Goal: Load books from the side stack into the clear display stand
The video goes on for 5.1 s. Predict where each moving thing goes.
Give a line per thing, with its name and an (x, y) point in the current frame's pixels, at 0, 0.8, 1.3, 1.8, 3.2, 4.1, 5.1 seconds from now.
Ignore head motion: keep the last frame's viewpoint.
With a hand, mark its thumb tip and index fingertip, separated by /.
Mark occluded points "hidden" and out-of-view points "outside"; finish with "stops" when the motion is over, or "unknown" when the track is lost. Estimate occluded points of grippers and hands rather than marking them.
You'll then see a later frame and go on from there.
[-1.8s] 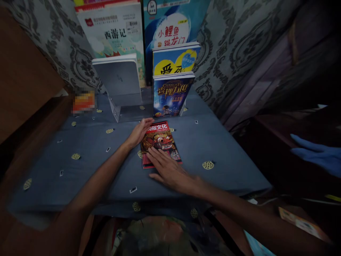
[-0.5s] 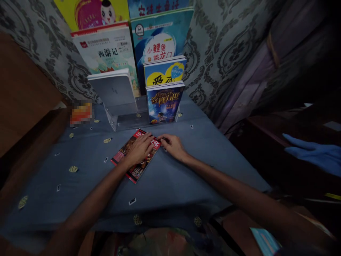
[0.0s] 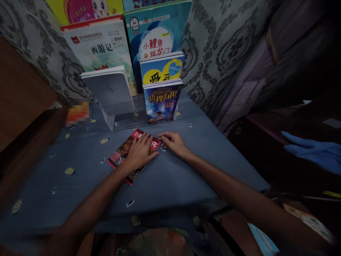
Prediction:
red folk culture magazine with black back cover: (134, 155) (130, 152) (130, 152) (131, 151) (135, 148) (137, 148) (137, 135)
left hand: (158, 152)/(154, 138) (155, 148)/(152, 148) (155, 150)/(152, 148) (151, 146)/(149, 137) (147, 165)/(151, 160) (130, 147)/(127, 140) (124, 132)/(126, 127)
right hand: (160, 138)/(157, 137) (160, 137)/(158, 136) (158, 142)/(154, 140) (152, 141)/(147, 137) (147, 154)/(143, 140) (149, 168)/(142, 143) (150, 143)/(148, 138)

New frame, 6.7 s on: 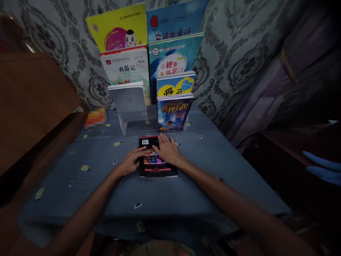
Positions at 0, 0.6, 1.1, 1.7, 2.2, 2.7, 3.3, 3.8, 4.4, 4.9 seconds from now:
left hand: (138, 161)/(151, 156) (142, 152)/(145, 145) (153, 147)/(154, 140) (165, 145)/(166, 138) (166, 145)/(168, 139) (167, 148)/(170, 145) (171, 177)/(177, 172) (171, 183)/(177, 178) (150, 156)/(148, 166) (152, 159)/(153, 152)
right hand: (153, 146)/(158, 137) (160, 138)/(158, 133) (166, 130)/(161, 129) (169, 126)/(161, 129) (169, 126)/(163, 130) (166, 130)/(160, 134) (165, 130)/(161, 135) (156, 143)/(155, 141) (148, 162)/(143, 152) (157, 162)/(156, 151)

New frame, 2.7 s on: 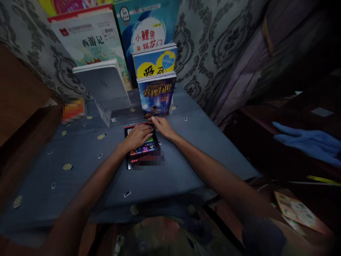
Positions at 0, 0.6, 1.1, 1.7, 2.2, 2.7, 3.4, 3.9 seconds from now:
left hand: (153, 134)/(156, 131) (157, 163)/(163, 157) (158, 168)/(164, 162) (133, 145)/(133, 155) (139, 148)/(139, 141) (138, 140)/(133, 131) (132, 125)/(131, 125) (131, 125)/(130, 126)
right hand: (150, 116)/(146, 121) (150, 117)/(146, 122) (142, 131)/(141, 129) (135, 151)/(129, 142) (144, 150)/(143, 139) (144, 150)/(143, 139) (144, 147)/(143, 136) (144, 132)/(144, 124)

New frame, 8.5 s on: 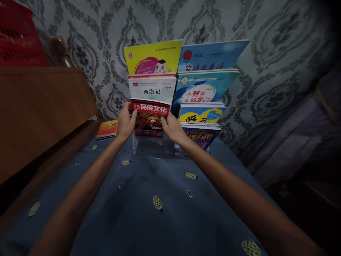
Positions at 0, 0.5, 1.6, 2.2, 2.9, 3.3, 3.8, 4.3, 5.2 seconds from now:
orange and yellow book: (108, 128) (108, 128) (108, 128) (108, 128) (108, 128) (108, 128) (108, 128) (110, 126) (105, 167)
left hand: (138, 108)/(134, 105) (134, 117)/(131, 103) (131, 115)/(128, 100) (131, 115)/(134, 112) (130, 118)/(130, 102) (121, 138)/(122, 129) (106, 139)/(105, 136) (111, 135)/(112, 133) (106, 166)/(111, 159)
right hand: (161, 117)/(159, 113) (160, 127)/(161, 115) (159, 120)/(163, 103) (161, 118)/(162, 102) (161, 119)/(162, 104) (153, 160)/(151, 144) (149, 184)/(143, 175) (150, 184)/(142, 176) (147, 185)/(141, 179)

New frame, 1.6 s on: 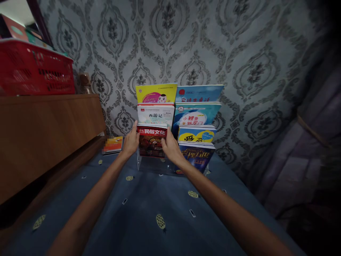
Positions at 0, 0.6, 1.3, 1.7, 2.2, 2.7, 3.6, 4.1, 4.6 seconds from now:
orange and yellow book: (113, 144) (113, 144) (113, 144) (113, 144) (113, 144) (116, 142) (111, 180) (110, 183) (123, 203)
left hand: (138, 133)/(136, 121) (137, 134)/(140, 130) (137, 136)/(137, 122) (127, 153)/(128, 145) (112, 154)/(110, 151) (116, 150)/(117, 148) (112, 180)/(116, 174) (116, 165)/(118, 163) (127, 178)/(128, 173)
right hand: (162, 138)/(165, 124) (163, 137)/(164, 123) (163, 138)/(164, 125) (157, 175)/(155, 160) (152, 201)/(146, 192) (153, 200)/(145, 191) (150, 202)/(144, 195) (148, 202)/(143, 196) (148, 196)/(144, 188)

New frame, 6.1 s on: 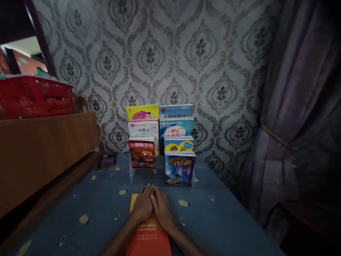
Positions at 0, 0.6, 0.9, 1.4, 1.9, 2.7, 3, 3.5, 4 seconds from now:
orange and yellow book: (148, 225) (147, 217) (147, 220) (147, 214) stops
left hand: (153, 202)/(157, 190) (150, 198)/(154, 188) (149, 197)/(154, 189) (131, 163)/(132, 158) (131, 146)/(131, 139) (132, 145)/(131, 138) (132, 138)/(129, 131) (132, 130)/(133, 129) (133, 132)/(135, 131)
right hand: (152, 195)/(151, 187) (153, 197)/(152, 189) (153, 197)/(151, 189) (154, 178)/(155, 169) (148, 144)/(153, 139) (148, 146)/(152, 142) (149, 142)/(155, 135) (153, 136)/(157, 130) (153, 137)/(157, 132)

